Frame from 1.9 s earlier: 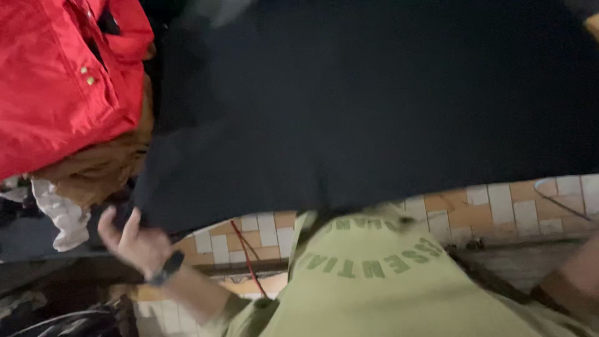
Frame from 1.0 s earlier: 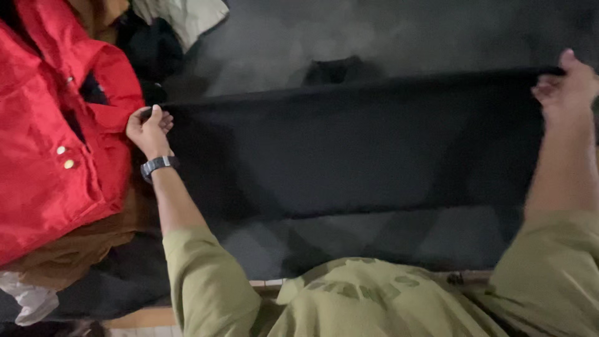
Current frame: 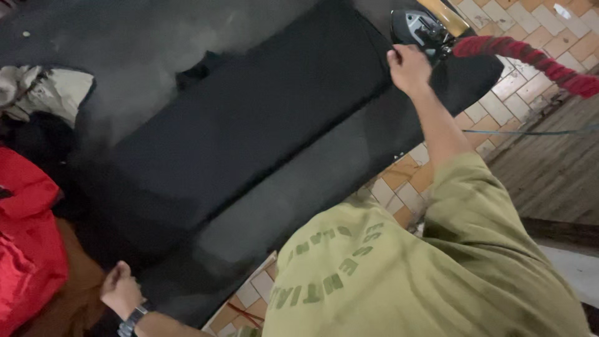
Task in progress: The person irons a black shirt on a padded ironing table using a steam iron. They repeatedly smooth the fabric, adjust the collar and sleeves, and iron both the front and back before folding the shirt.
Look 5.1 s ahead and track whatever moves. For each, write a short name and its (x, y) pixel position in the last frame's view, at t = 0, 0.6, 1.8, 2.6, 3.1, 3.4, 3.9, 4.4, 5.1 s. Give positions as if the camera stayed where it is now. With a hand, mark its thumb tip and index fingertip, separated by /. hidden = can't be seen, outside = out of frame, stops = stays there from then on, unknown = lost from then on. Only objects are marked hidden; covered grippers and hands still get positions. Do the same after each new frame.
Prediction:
black shirt: (248, 140) (245, 134) (258, 116) (252, 127) (242, 136) (245, 136) (245, 139) (250, 143) (249, 147)
steam iron with wooden handle: (427, 28) (427, 28) (427, 28) (427, 28) (427, 28) (417, 33) (333, 11) (297, 38) (315, 76)
left hand: (123, 260)/(124, 263) (126, 252)/(125, 259) (126, 260)/(127, 267) (146, 254)/(154, 258) (145, 258)/(155, 264) (150, 261)/(156, 267) (155, 263)/(160, 268) (155, 270)/(160, 273) (159, 273)/(162, 275)
right hand: (393, 49)/(397, 43) (384, 46)/(388, 43) (365, 86)/(372, 67) (376, 80)/(382, 85) (352, 77)/(364, 54) (428, 31)/(449, 10) (353, 7)/outside (308, 36)/(309, 23) (349, 72)/(340, 69)

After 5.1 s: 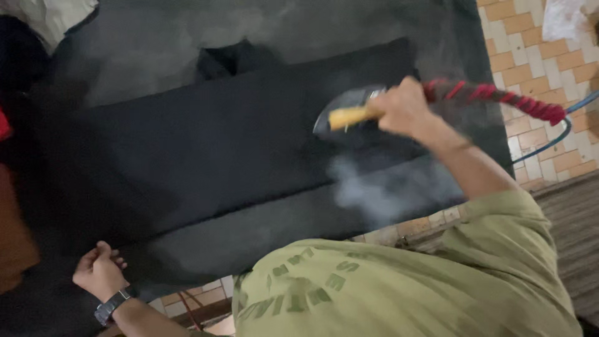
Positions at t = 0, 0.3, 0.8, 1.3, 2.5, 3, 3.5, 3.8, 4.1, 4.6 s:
black shirt: (248, 139) (253, 139) (248, 141) (240, 129) (220, 148) stops
steam iron with wooden handle: (354, 114) (397, 41) (363, 155) (282, 68) (255, 84) (257, 67) (253, 71) stops
left hand: (102, 243)/(104, 244) (104, 240)/(109, 243) (108, 241)/(110, 244) (112, 231)/(118, 234) (232, 172)/(217, 164) (307, 98)/(304, 93) (307, 93)/(306, 88) (308, 94)/(306, 100) (303, 93)/(300, 99) (303, 94)/(298, 99)
right hand: (384, 116)/(376, 109) (409, 37)/(418, 27) (395, 152)/(383, 145) (304, 57)/(309, 49) (269, 70)/(273, 44) (262, 52)/(272, 30) (261, 60)/(265, 37) (259, 60)/(263, 34) (257, 68)/(261, 36) (258, 70)/(265, 35)

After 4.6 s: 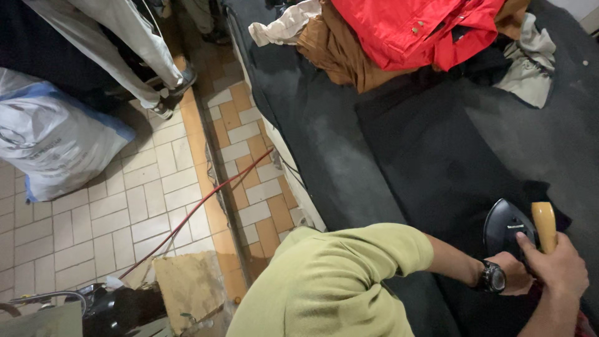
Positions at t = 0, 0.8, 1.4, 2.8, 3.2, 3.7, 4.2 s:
left hand: (532, 287)/(520, 282) (531, 285)/(527, 278) (547, 288)/(546, 282) (425, 258)/(436, 237) stops

